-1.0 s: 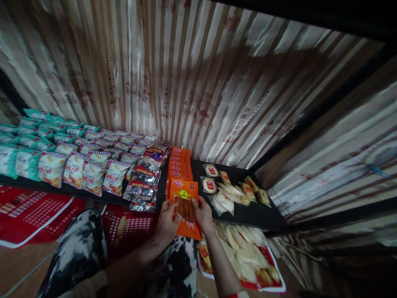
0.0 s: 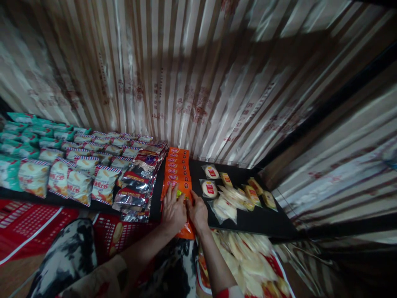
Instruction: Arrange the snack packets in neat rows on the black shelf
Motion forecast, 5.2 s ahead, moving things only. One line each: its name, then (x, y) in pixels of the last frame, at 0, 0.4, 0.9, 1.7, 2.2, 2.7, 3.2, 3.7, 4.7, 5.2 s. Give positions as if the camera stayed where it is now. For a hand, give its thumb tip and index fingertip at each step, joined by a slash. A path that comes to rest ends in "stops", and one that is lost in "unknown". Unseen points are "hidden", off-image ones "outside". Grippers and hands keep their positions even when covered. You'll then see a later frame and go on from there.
left hand: (182, 204)/(185, 194) (185, 200)/(186, 189) (187, 201)/(188, 190) (188, 200)/(188, 189) (188, 200)/(188, 189) (187, 198)/(188, 187) stops
right hand: (190, 199)/(192, 191) (192, 197)/(189, 191) (190, 184)/(190, 179) (190, 176)/(190, 176) (189, 173)/(191, 171) (186, 167)/(185, 163) (187, 166)/(188, 165) (187, 170)/(188, 172) (187, 168)/(190, 170) (187, 166)/(188, 168)

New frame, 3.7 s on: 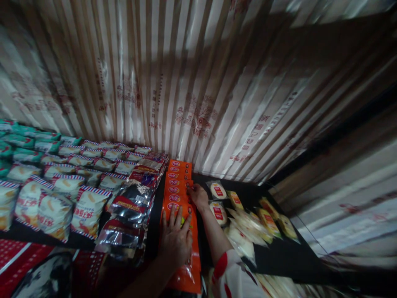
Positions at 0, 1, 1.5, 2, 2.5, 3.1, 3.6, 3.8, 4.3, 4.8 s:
orange snack stick packet: (180, 248) (179, 248) (179, 246) (180, 245) (181, 239) (172, 236) (171, 241) stops
left hand: (189, 231)/(191, 214) (188, 231)/(191, 215) (188, 230)/(191, 214) (190, 230)/(193, 213) (186, 221)/(183, 203) (179, 219)/(175, 201) (177, 218)/(174, 201) (178, 218)/(174, 202) (178, 218)/(174, 201) (179, 219)/(177, 204)
right hand: (189, 189)/(189, 190) (189, 186)/(192, 188) (189, 184)/(189, 185) (196, 181)/(194, 179) (198, 178)/(191, 177) (192, 176)/(188, 175) unknown

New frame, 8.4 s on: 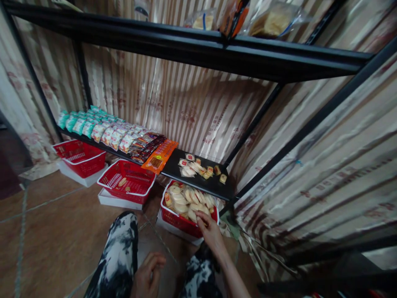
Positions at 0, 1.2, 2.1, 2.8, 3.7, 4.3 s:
white rice cracker packet: (189, 171) (189, 171) (189, 171) (189, 170) (179, 153) (184, 148)
left hand: (158, 264)/(166, 267) (170, 223)/(177, 227) (181, 180)/(184, 175) (187, 169)/(187, 169) (175, 153)/(175, 153) (180, 155)/(180, 154)
right hand: (198, 218)/(194, 214) (199, 209)/(196, 209) (201, 181)/(200, 180) (195, 168)/(196, 167) (183, 159)/(183, 152) (185, 152)/(185, 154)

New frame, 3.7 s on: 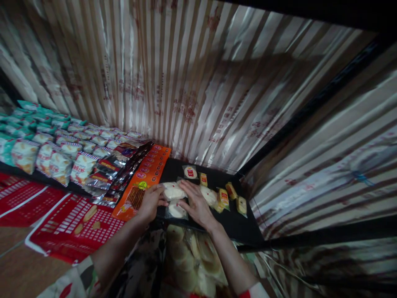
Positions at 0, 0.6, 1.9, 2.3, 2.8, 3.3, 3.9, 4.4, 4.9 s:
white rice cracker packet: (173, 192) (181, 180) (176, 156) stops
white rice cracker packet: (190, 172) (190, 172) (190, 172) (190, 172) (191, 171) (181, 162) (175, 161) stops
left hand: (165, 188)/(166, 188) (175, 186)/(174, 182) (175, 163)/(177, 160) (175, 165)/(178, 163) (184, 174)/(187, 172) (176, 167)/(178, 162) (172, 172)/(175, 166) (173, 172)/(175, 166) (181, 188)/(178, 182)
right hand: (181, 201)/(179, 185) (183, 184)/(183, 183) (180, 159)/(183, 158) (183, 161)/(185, 158) (192, 172)/(194, 169) (187, 165)/(191, 160) (180, 167)/(183, 161) (182, 168)/(184, 162) (190, 181)/(187, 176)

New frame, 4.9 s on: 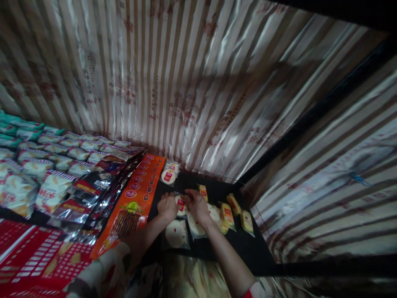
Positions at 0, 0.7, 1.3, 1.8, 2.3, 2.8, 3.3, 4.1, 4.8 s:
white rice cracker packet: (180, 204) (174, 192) (168, 180) stops
white rice cracker packet: (176, 233) (176, 233) (176, 233) (176, 233) (179, 233) (183, 224) (188, 223) (175, 213) (168, 187)
left hand: (178, 206)/(175, 198) (167, 194)/(167, 187) (165, 193)/(168, 182) (166, 194)/(169, 184) (177, 250)/(180, 226) (180, 233)/(183, 225) (179, 218)/(174, 206) (167, 208)/(166, 198) (167, 205)/(171, 190)
right hand: (188, 197)/(185, 191) (181, 193)/(183, 186) (175, 184)/(175, 180) (176, 185)/(178, 179) (192, 213)/(189, 206) (193, 227)/(190, 213) (197, 228)/(196, 221) (183, 211)/(181, 210) (175, 189)/(173, 188)

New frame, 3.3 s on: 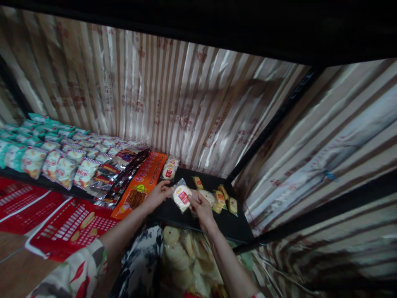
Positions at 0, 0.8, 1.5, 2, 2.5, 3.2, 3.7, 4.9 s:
white rice cracker packet: (182, 196) (173, 193) (169, 177) stops
white rice cracker packet: (207, 198) (207, 198) (207, 198) (208, 198) (205, 196) (184, 198) (176, 202) (168, 184)
left hand: (175, 189)/(172, 184) (167, 187)/(167, 181) (168, 187)/(171, 178) (170, 190)/(174, 180) (184, 204)/(189, 197) (178, 203)/(178, 197) (171, 199)/(177, 193) (163, 195)/(169, 187)
right hand: (187, 195)/(188, 195) (179, 190)/(178, 191) (174, 177)/(173, 178) (190, 190)/(187, 185) (211, 200)/(207, 195) (190, 201)/(187, 200) (179, 202)/(177, 194) (173, 187)/(174, 185)

